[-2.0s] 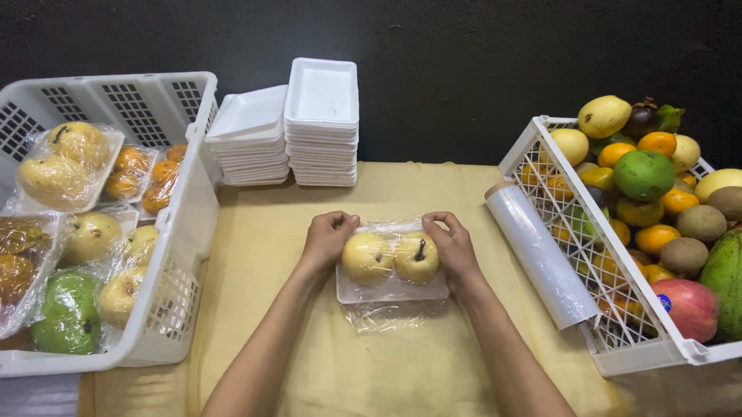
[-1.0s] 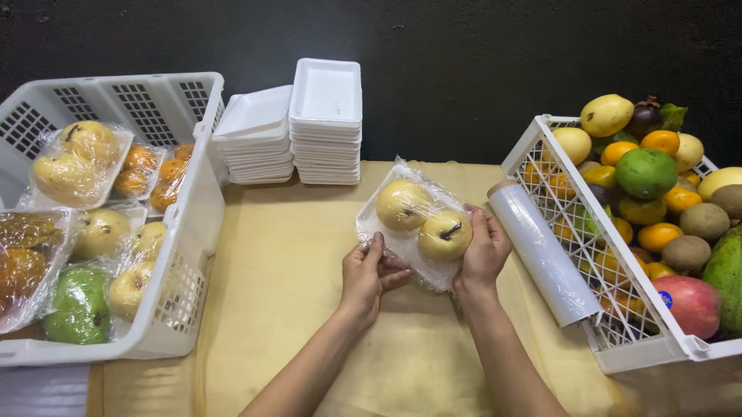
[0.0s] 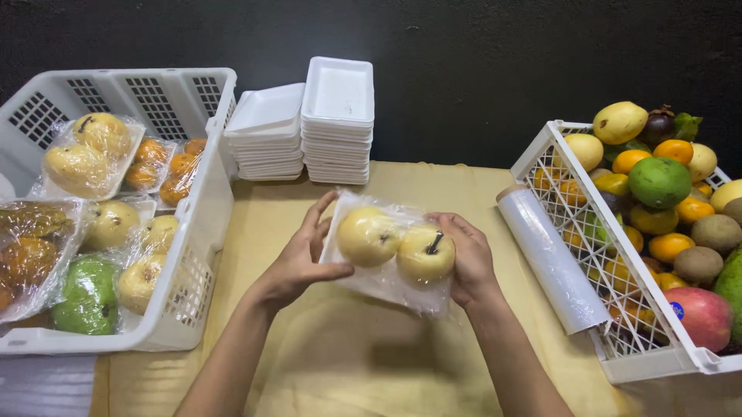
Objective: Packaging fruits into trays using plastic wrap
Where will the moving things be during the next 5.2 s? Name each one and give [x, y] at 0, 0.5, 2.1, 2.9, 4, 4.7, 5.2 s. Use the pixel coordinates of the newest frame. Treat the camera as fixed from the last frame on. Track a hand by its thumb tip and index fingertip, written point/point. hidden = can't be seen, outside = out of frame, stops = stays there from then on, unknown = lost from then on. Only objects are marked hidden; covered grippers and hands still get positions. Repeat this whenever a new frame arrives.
wrapped tray of two yellow pears: [391, 251] [354, 261] [64, 204] [85, 288] stops
white foam tray: [267, 108] [267, 108] [267, 108] [267, 108] [272, 99] [358, 197] [382, 250]
left hand: [353, 271]/[332, 191] [302, 273]/[285, 217] outside/[2, 153] [59, 251]/[63, 231] [244, 121]/[251, 120] [281, 220]/[297, 217] [320, 250]/[330, 254]
right hand: [446, 216]/[431, 219] [433, 197]/[392, 193] [142, 228]/[158, 200] [233, 196]/[219, 186] [400, 174]/[393, 166] [435, 186]/[411, 187] [434, 243]/[435, 233]

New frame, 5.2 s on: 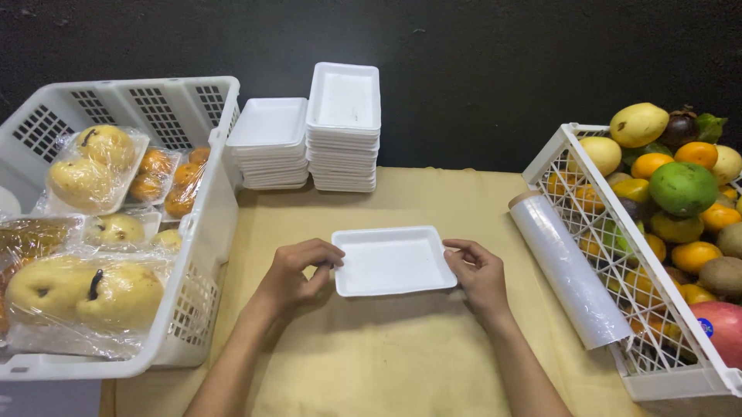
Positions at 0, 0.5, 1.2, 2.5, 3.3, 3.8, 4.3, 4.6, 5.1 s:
left hand: [330, 263]/[341, 267] [336, 261]/[339, 246] [337, 260]/[338, 234] stops
right hand: [448, 254]/[448, 243] [443, 262]/[442, 245] [444, 259]/[439, 244] [447, 254]/[444, 238] [448, 252]/[446, 236] [467, 251]/[460, 237] [559, 265]/[574, 238] [560, 267]/[573, 240] [575, 260]/[578, 238]

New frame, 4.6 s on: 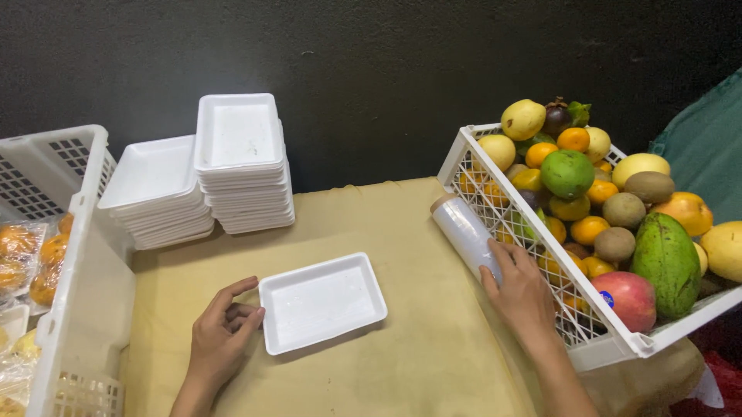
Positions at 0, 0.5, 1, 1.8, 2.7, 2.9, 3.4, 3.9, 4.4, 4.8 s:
green mango: [567, 173] [567, 173] [567, 173] [578, 167] [291, 296] [284, 307] [295, 300] [297, 313] stops
greenish-orange tangerine: [569, 206] [569, 206] [569, 206] [569, 206] [569, 206] [569, 206] [569, 206] [569, 206] [569, 195] [507, 187]
left hand: [259, 314]/[256, 286] [259, 314]/[257, 285] [255, 310]/[255, 287] [355, 311]/[362, 284] [275, 272]/[267, 246] [270, 280]/[262, 254] [269, 284]/[269, 261] [266, 281]/[256, 250] [323, 268]/[320, 229] [423, 246]/[423, 211]
right hand: [484, 270]/[491, 241] [495, 264]/[493, 242] [571, 183]/[589, 160] [592, 149]/[604, 154] [300, 332]/[314, 268] [290, 344]/[302, 279] [293, 344]/[303, 280] [539, 206]/[537, 188] [557, 206]/[574, 176] [498, 216]/[508, 154]

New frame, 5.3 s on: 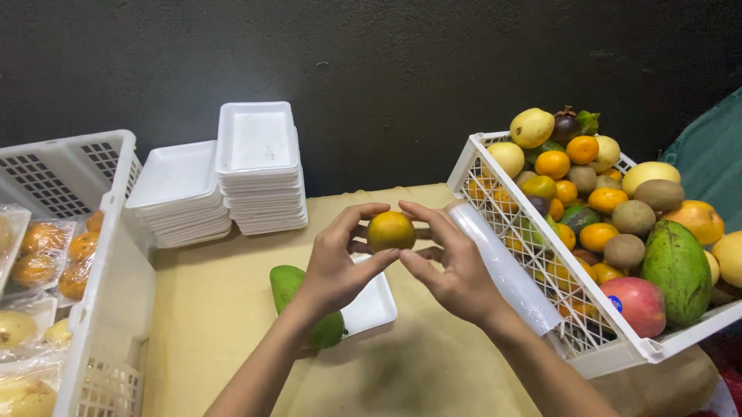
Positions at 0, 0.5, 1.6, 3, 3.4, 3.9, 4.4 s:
greenish-orange tangerine: [391, 233] [344, 260] [346, 276] [344, 273] [337, 283] stops
bright orange tangerine: [552, 164] [552, 164] [552, 164] [576, 127] [451, 212] [375, 285] [371, 301]
left hand: [399, 256]/[389, 209] [335, 279]/[340, 245] [333, 274]/[335, 263] [332, 280]/[334, 258] [377, 288]/[379, 230] [385, 309]/[379, 266] [371, 320]/[369, 285]
right hand: [401, 254]/[401, 205] [343, 282]/[350, 243] [430, 207]/[435, 154] [569, 119]/[586, 125] [459, 194]/[446, 200] [376, 304]/[377, 266] [375, 318]/[370, 284]

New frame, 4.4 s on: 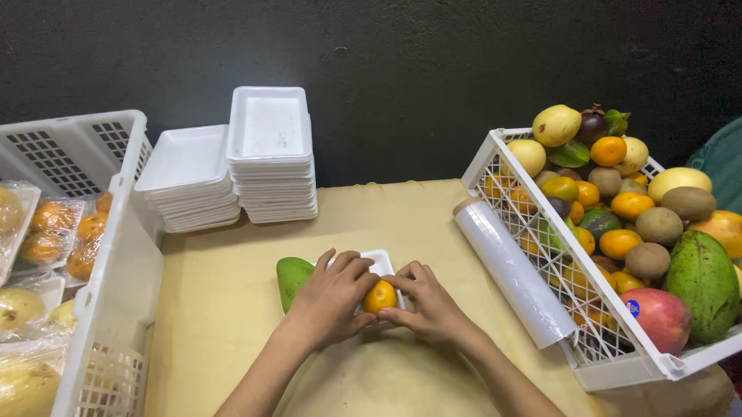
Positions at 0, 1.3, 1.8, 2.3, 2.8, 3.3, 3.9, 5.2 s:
bright orange tangerine: [379, 298] hidden hidden [367, 307] stops
roll of plastic wrap: [514, 272] [484, 272] [452, 264] [451, 264] [449, 265] [449, 269] [447, 263] [465, 252]
left hand: [378, 316]/[377, 280] [429, 294]/[428, 272] [430, 272]/[424, 260] [411, 267]/[416, 269] [412, 262]/[412, 263] [418, 251]/[420, 255] [406, 252]/[410, 259] [444, 288]/[437, 291]
right hand: [382, 314]/[378, 279] [498, 269]/[498, 241] [469, 280]/[479, 238] [460, 284]/[482, 241] [456, 284]/[479, 243] [453, 287]/[480, 248] [452, 283]/[480, 245] [470, 269]/[498, 233]

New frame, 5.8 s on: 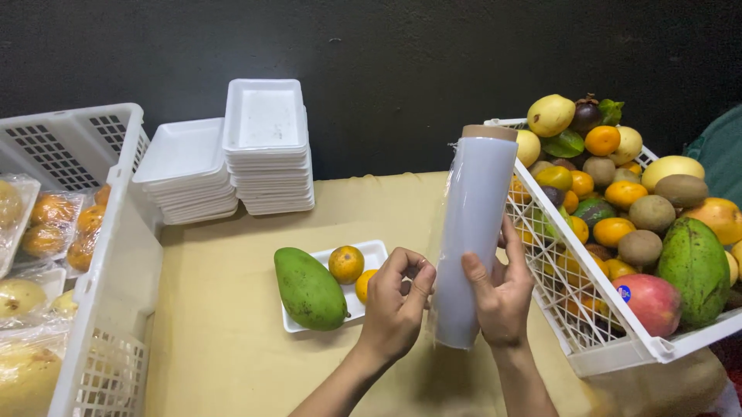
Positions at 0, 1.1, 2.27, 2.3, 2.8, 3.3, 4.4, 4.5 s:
roll of plastic wrap: [472, 236] [478, 255] [449, 255] [448, 255] [427, 253] [429, 250] stops
left hand: [432, 271]/[429, 279] [402, 246]/[401, 260] [322, 250]/[327, 216] [318, 251]/[322, 218] [256, 273]/[254, 240] [223, 287]/[219, 255] [203, 302]/[197, 272] [207, 301]/[203, 272]
right hand: [469, 255]/[502, 214] [483, 273]/[474, 221] [446, 269]/[447, 214] [443, 268]/[447, 211] [416, 266]/[420, 214] [417, 255]/[421, 214] [423, 225]/[428, 196] [421, 224]/[427, 194]

